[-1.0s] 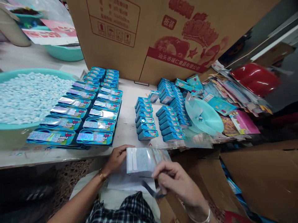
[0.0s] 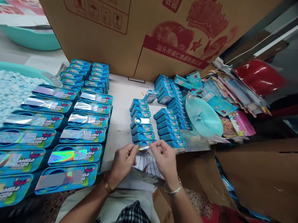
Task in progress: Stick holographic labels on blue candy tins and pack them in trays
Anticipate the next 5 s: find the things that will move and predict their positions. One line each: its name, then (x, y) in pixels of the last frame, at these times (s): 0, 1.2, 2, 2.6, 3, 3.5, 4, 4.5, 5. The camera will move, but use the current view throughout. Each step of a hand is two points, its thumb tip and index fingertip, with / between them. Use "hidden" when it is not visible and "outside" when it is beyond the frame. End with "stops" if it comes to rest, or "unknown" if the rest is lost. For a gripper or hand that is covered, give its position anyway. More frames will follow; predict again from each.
holographic label sheet: (148, 165) (151, 186) (144, 181) (150, 188) (148, 172) (141, 162) (139, 168) (133, 182) (137, 187)
holographic label strip: hidden hidden hidden (154, 163) (145, 149) (142, 137) (142, 136) (145, 135) (145, 135)
left hand: (138, 146)/(137, 156) (128, 163)/(141, 159) (123, 164)/(136, 162) (132, 163)/(142, 160) (139, 152)/(139, 159) (135, 135)/(134, 144) (137, 135)/(136, 139) (135, 157)/(136, 155) (139, 171)/(142, 155)
right hand: (150, 143)/(152, 151) (161, 144)/(160, 146) (147, 165)/(147, 170) (165, 159)/(166, 166) (152, 143)/(153, 149) (150, 132)/(149, 136) (150, 133)/(149, 130) (141, 180)/(140, 167) (142, 179)/(140, 170)

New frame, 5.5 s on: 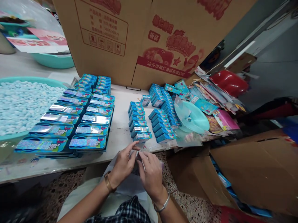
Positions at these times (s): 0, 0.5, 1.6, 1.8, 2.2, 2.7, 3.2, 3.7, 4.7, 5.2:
holographic label sheet: (137, 165) (137, 163) (140, 158) (139, 155) (138, 144) (138, 146) (139, 161) (148, 165) (138, 141) (138, 140)
holographic label strip: hidden hidden (141, 139) (137, 133) (135, 120) (135, 121) (137, 120) (137, 120) hidden hidden
holographic label strip: hidden hidden hidden hidden hidden hidden hidden (144, 121) (134, 115) (134, 116)
left hand: (136, 151)/(139, 142) (136, 150)/(138, 140) (129, 140)/(133, 136) (127, 134)/(137, 137) (132, 120)/(131, 130) (132, 121)/(131, 130) (138, 133)/(138, 135) (142, 141)/(138, 130) (130, 113)/(128, 121) (130, 114)/(130, 121)
right hand: (140, 161)/(138, 153) (139, 159)/(137, 149) (148, 136)/(150, 142) (140, 126)/(143, 131) (140, 119)/(141, 124) (140, 120)/(141, 121) (143, 115)/(145, 120) (148, 108)/(146, 113) (138, 111)/(140, 108) (139, 113)/(139, 110)

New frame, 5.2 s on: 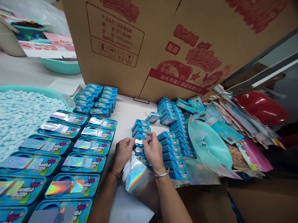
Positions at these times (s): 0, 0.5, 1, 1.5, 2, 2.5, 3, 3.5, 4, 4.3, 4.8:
holographic label sheet: (141, 181) (143, 175) (135, 186) (144, 184) (148, 186) (153, 186) (153, 184) (155, 188) (143, 182) (139, 198) (139, 198)
holographic label strip: hidden hidden hidden hidden hidden hidden hidden hidden (179, 220) (145, 168) (141, 136)
left hand: (135, 139)/(133, 147) (132, 147)/(130, 146) (136, 201)/(132, 183) outside (147, 217)/outside (149, 210)/(146, 220) (150, 209)/(147, 218) (151, 211)/(150, 222) (127, 195)/(131, 189) (140, 188)/(132, 160) (134, 134)/(135, 141)
right hand: (146, 139)/(146, 134) (153, 147)/(151, 140) (140, 215)/(145, 198) outside outside outside outside outside/(153, 220) (183, 210)/(180, 214) (159, 166)/(161, 172) (146, 133)/(147, 138)

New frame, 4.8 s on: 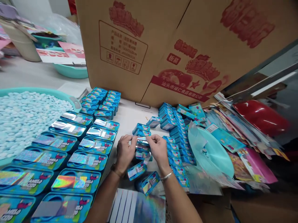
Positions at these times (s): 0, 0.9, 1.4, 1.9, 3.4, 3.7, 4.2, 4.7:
holographic label sheet: (137, 208) (137, 208) (137, 208) (137, 208) (137, 208) (137, 208) (137, 208) (125, 217)
holographic label strip: hidden hidden (149, 140) (142, 128) (140, 130) (141, 131) (147, 138) hidden
left hand: (135, 137)/(136, 144) (135, 137)/(133, 137) (144, 139)/(147, 141) (137, 127)/(135, 132) (136, 127)/(136, 132) (134, 131)/(134, 130) (136, 148)/(139, 140) outside
right hand: (147, 136)/(148, 142) (148, 136)/(150, 135) (156, 125)/(156, 129) (146, 128)/(150, 125) (146, 131)/(146, 126) (148, 131)/(146, 126) outside/(147, 210) outside

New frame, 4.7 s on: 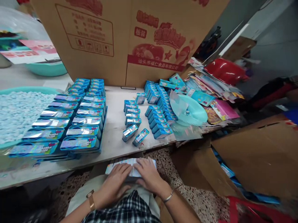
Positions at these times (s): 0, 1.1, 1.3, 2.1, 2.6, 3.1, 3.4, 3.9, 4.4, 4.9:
holographic label sheet: (131, 167) (130, 169) (130, 169) (130, 167) (129, 168) (129, 169) (129, 169) (130, 160) (140, 152) hidden
white backing sheet: hidden hidden hidden hidden hidden hidden hidden hidden (124, 173) (138, 148)
holographic label strip: hidden hidden hidden hidden hidden hidden hidden (145, 159) (135, 124) (130, 101)
holographic label strip: hidden hidden hidden hidden hidden hidden hidden hidden (140, 104) (129, 91)
left hand: (128, 181)/(135, 168) (137, 156)/(140, 161) (137, 156)/(140, 161) (136, 154)/(137, 160) (136, 153)/(137, 160) (136, 154)/(138, 160) (136, 154)/(135, 162) (128, 153)/(128, 157) (126, 123)/(135, 124) (124, 101)/(128, 109)
right hand: (137, 180)/(134, 166) (145, 157)/(139, 155) (146, 160)/(139, 156) (147, 160)/(140, 158) (146, 157)/(141, 154) (146, 159)/(141, 156) (145, 158)/(142, 158) (153, 161)/(152, 163) (145, 116)/(144, 107) (135, 101)/(136, 94)

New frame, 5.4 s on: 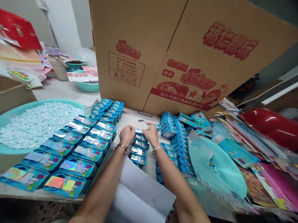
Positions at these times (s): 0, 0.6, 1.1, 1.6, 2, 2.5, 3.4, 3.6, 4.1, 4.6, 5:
holographic label sheet: hidden hidden hidden hidden hidden hidden hidden hidden outside (110, 220) outside
white backing sheet: (140, 195) (138, 185) (138, 192) (145, 205) outside (153, 207) outside outside outside outside hidden
holographic label strip: (143, 121) (142, 122) (143, 122) (159, 130) (165, 141) (164, 143) (168, 145) hidden hidden hidden hidden
right hand: (143, 130)/(146, 124) (144, 131)/(145, 124) (144, 133)/(144, 123) (167, 131)/(166, 135) (169, 139)/(171, 146) (170, 143)/(169, 145) (168, 153)/(168, 146) (149, 189)/(148, 173) outside/(144, 205) (140, 219)/(138, 222) outside

